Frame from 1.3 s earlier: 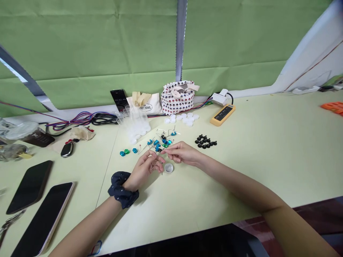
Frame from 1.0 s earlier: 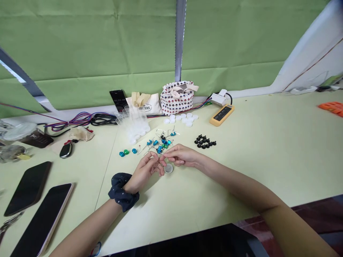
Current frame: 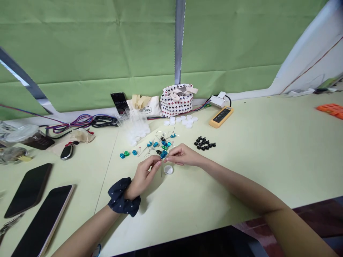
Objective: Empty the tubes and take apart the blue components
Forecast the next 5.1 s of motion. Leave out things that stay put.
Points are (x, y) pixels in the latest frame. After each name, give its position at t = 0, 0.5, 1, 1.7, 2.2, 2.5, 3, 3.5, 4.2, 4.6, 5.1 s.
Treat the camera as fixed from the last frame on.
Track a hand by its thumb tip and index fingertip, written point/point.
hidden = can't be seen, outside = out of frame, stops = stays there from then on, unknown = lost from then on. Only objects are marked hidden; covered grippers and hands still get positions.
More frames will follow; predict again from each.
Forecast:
blue round component: (163, 154) (158, 153) (161, 159) (160, 163) (171, 174) (169, 170) (167, 164) (165, 172) (170, 156) (169, 160) (168, 173)
left hand: (161, 164)/(162, 164) (154, 158)/(155, 158) (157, 157)/(157, 153) (159, 160)/(159, 148) (170, 175)/(173, 170) (171, 165)/(172, 160) (167, 165)/(171, 152) (173, 173)/(177, 158) (174, 174)/(174, 167) (176, 180)/(175, 172) (176, 182)/(173, 178)
right hand: (168, 161)/(165, 163) (169, 154)/(163, 150) (163, 163)/(163, 162) (164, 162)/(169, 163) (176, 178)/(178, 181) (174, 167)/(176, 172) (173, 165)/(172, 171) (173, 169)/(173, 176) (176, 162)/(174, 167) (174, 166)/(173, 171) (173, 171)/(172, 177)

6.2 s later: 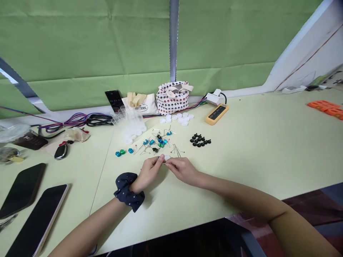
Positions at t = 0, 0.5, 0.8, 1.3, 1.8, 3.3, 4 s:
blue round component: (162, 163) (160, 160) (163, 159) (165, 158) (160, 159) (160, 152) (159, 151)
left hand: (164, 157)/(164, 167) (166, 160)/(169, 161) (168, 167)/(168, 151) (164, 159)/(169, 157) (161, 155)/(161, 157) (164, 154)/(160, 153) (164, 154)/(160, 153)
right hand: (169, 165)/(167, 169) (169, 163)/(168, 167) (169, 159)/(169, 164) (168, 164)/(168, 169) (170, 159)/(170, 163) (164, 155)/(166, 159) (163, 154)/(166, 158)

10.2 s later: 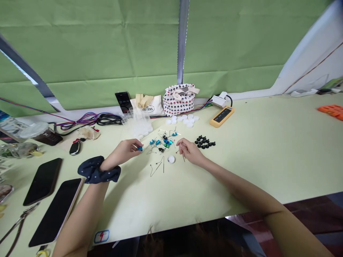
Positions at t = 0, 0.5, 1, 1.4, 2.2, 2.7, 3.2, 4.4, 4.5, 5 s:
blue round component: (140, 148) (133, 155) stops
black round component: (161, 150) (161, 150) (161, 150) (159, 149) (156, 147) (151, 142) (154, 144) (162, 152) (162, 151) (164, 154)
left hand: (140, 152)/(141, 148) (134, 158)/(133, 155) (158, 152)/(163, 145) (161, 152)/(164, 152) (160, 150)/(159, 146) (152, 144)/(148, 143) (154, 144)/(156, 142) (166, 158)/(165, 150) (165, 156)/(165, 149) (168, 159)/(167, 151)
right hand: (182, 146)/(177, 146) (158, 175)/(155, 169) (157, 178)/(157, 166) (163, 176)/(161, 168) (177, 143)/(173, 145) (173, 145)/(170, 149) (166, 152)/(166, 156) (170, 152)/(168, 156) (170, 152)/(166, 153) (170, 151)/(169, 154)

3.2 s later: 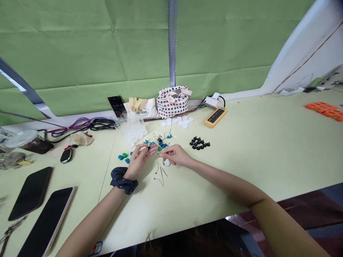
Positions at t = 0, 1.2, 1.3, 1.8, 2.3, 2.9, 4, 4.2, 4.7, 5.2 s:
black round component: (148, 148) (156, 156) (156, 155) (158, 158) (160, 160) (160, 160) (160, 160) (160, 161) (162, 161) (156, 157)
left hand: (148, 148)/(150, 145) (161, 161)/(160, 153) (160, 160)/(159, 152) (163, 163)/(162, 155) (163, 164)/(164, 157) (163, 164)/(164, 157) (163, 164)/(164, 157) (163, 164)/(164, 158) (164, 165)/(165, 158) (159, 160)/(161, 154)
right hand: (160, 155)/(161, 159) (164, 155)/(163, 159) (165, 155)/(161, 157) (164, 154)/(164, 157) (165, 157)/(168, 159) (165, 156)/(166, 156) (166, 157)/(163, 158) (166, 156)/(164, 159) (168, 159)/(169, 159) (169, 160)/(165, 160)

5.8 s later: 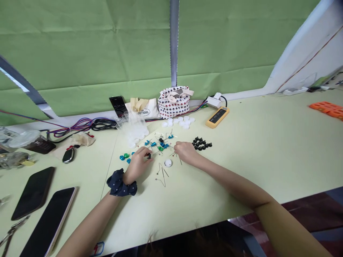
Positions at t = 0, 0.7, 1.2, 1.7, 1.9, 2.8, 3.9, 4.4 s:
black round component: (148, 156) (140, 153) (138, 152) (138, 152) (138, 152) (138, 152) hidden hidden
blue round component: (147, 143) (147, 143) (147, 143) hidden hidden hidden (154, 143) (156, 145)
left hand: (152, 158)/(153, 154) (143, 153)/(142, 151) (155, 154)/(155, 155) (155, 152)/(157, 147) (154, 146)/(155, 142) (157, 140)/(157, 142) (153, 134)/(156, 135) (158, 135)/(161, 139)
right hand: (177, 151)/(176, 153) (162, 150)/(161, 150) (164, 151)/(163, 149) (167, 146)/(165, 143) (167, 146)/(165, 143) (164, 145)/(164, 143) (162, 145)/(163, 145) (161, 146)/(162, 147)

